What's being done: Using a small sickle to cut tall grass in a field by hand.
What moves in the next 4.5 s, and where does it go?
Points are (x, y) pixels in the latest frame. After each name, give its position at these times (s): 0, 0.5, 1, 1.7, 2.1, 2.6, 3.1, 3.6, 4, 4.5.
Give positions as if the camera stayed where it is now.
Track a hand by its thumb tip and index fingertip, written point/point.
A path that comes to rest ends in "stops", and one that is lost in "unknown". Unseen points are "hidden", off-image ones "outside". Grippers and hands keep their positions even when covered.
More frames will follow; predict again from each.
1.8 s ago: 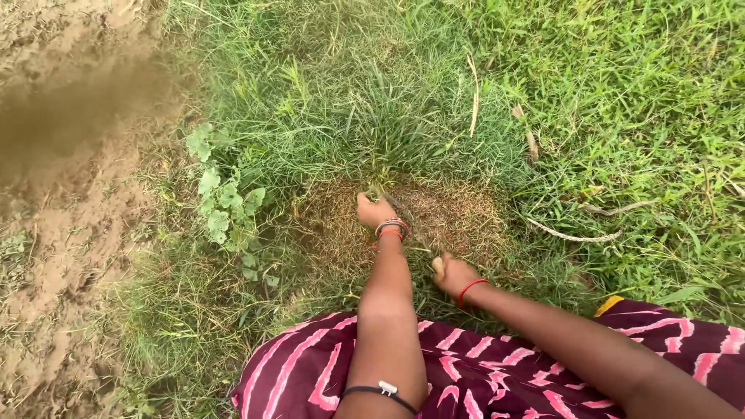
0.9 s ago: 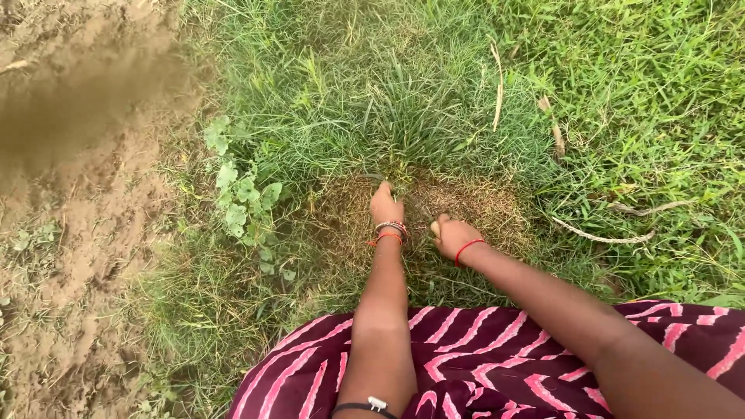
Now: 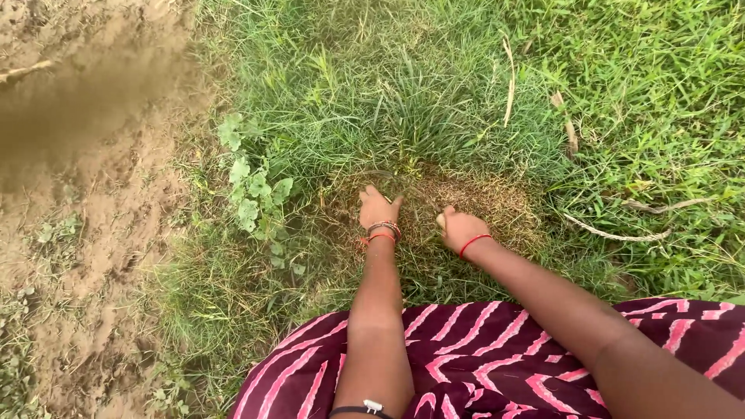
small sickle with wooden handle: (421, 201) (417, 202) (425, 221) (437, 196) (439, 198) (433, 191) (429, 191) (438, 210) (517, 149) (571, 183)
bunch of cut grass: (385, 193) (375, 182) (348, 134) (390, 176) (364, 181) (382, 172) (389, 166) (380, 168) (425, 170) (419, 190)
left hand: (400, 194)/(368, 192) (381, 184)/(375, 190) (350, 129)/(362, 140) (404, 178)/(375, 183) (375, 187)/(364, 191) (392, 171)/(367, 176) (395, 171)/(378, 168) (392, 173)/(377, 177) (441, 172)/(424, 178) (430, 196)/(416, 195)
right hand: (444, 230)/(451, 219) (438, 234)/(446, 226) (451, 253)/(456, 237) (452, 229)/(460, 218) (459, 243)/(469, 226) (448, 229)/(458, 219) (442, 227)/(452, 216) (460, 243)/(469, 231) (557, 173)/(567, 162) (627, 203)/(616, 190)

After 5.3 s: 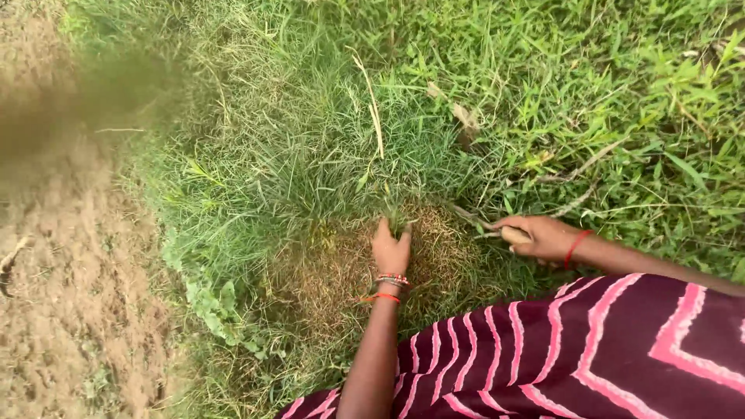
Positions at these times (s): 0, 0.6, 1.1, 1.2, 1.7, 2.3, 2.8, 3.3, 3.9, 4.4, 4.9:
small sickle with wooden handle: (475, 221) (448, 204) (467, 232) (468, 233) (492, 215) (449, 213) (458, 229) (485, 217) (447, 214) (452, 239) (474, 225)
bunch of cut grass: (397, 220) (418, 179) (417, 192) (415, 195) (376, 206) (411, 192) (418, 184) (322, 230) (390, 204) (395, 182) (373, 212)
left hand: (411, 224)/(394, 221) (418, 191)/(409, 180) (408, 206)/(409, 195) (408, 212)/(408, 201) (384, 218)/(376, 210) (428, 207)/(396, 192) (406, 197)/(406, 192) (347, 224)/(340, 229) (408, 213)/(373, 211) (393, 197)/(391, 197) (387, 218)/(380, 213)
right hand: (517, 251)/(496, 228) (478, 229)/(462, 211) (517, 273)/(496, 248) (520, 274)/(499, 250) (547, 274)/(527, 249) (486, 246)/(469, 223) (505, 266)/(487, 244) (539, 266)/(522, 239) (484, 244)/(464, 222) (506, 284)/(482, 266) (543, 274)/(520, 247)

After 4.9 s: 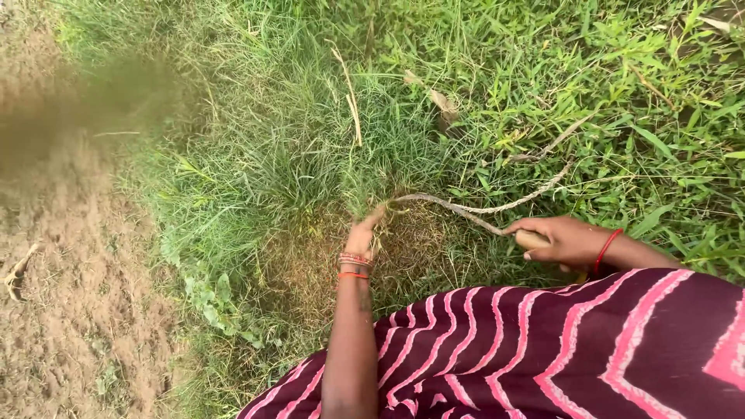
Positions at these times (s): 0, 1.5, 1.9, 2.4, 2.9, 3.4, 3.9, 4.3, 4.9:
small sickle with wooden handle: (460, 211) (436, 197) (458, 251) (475, 196) (465, 202) (440, 193) (441, 206) (447, 207) (448, 184)
bunch of cut grass: (364, 204) (401, 162) (378, 168) (350, 192) (359, 185) (397, 154) (404, 155) (322, 189) (360, 183)
left hand: (378, 208)/(372, 204) (401, 181)/(398, 174) (369, 186)/(362, 184) (370, 188)/(347, 193) (381, 184)/(360, 188) (416, 182)/(392, 169) (397, 173)/(396, 168) (343, 182)/(337, 196) (383, 190)/(364, 196)
right hand: (528, 256)/(505, 230) (459, 219)/(445, 199) (512, 266)/(497, 257) (515, 243)/(507, 224) (496, 240)/(485, 218) (464, 223)/(452, 199) (477, 243)/(462, 219) (504, 248)/(489, 225) (485, 228)/(476, 204)

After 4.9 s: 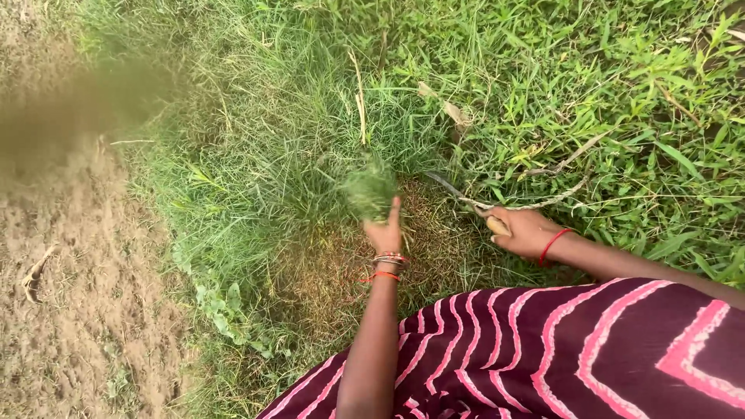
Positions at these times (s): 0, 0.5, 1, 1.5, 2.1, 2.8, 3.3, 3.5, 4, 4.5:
small sickle with wooden handle: (459, 196) (452, 197) (438, 195) (467, 231) (463, 199) (419, 204) (454, 240) (472, 213) (450, 187) (423, 201)
bunch of cut grass: (369, 192) (400, 173) (403, 157) (369, 156) (344, 221) (381, 183) (371, 175) (347, 191) (346, 223) (371, 189)
curved whitish stick: (540, 204) (540, 204) (540, 204) (582, 224) (584, 206) stops
left hand: (393, 200)/(373, 205) (413, 189)/(392, 188) (404, 180)/(398, 174) (379, 184)/(372, 184) (372, 224)/(359, 238) (391, 204)/(371, 197) (375, 200)/(365, 195) (364, 206)/(353, 211) (370, 221)/(354, 234) (389, 204)/(364, 203)
right hand: (496, 240)/(487, 216) (489, 236)/(476, 211) (464, 223)/(451, 201) (528, 274)/(505, 246) (513, 249)/(498, 221) (451, 232)/(436, 215) (523, 270)/(502, 252) (529, 267)/(510, 240) (493, 231)/(478, 200) (449, 224)/(440, 206)

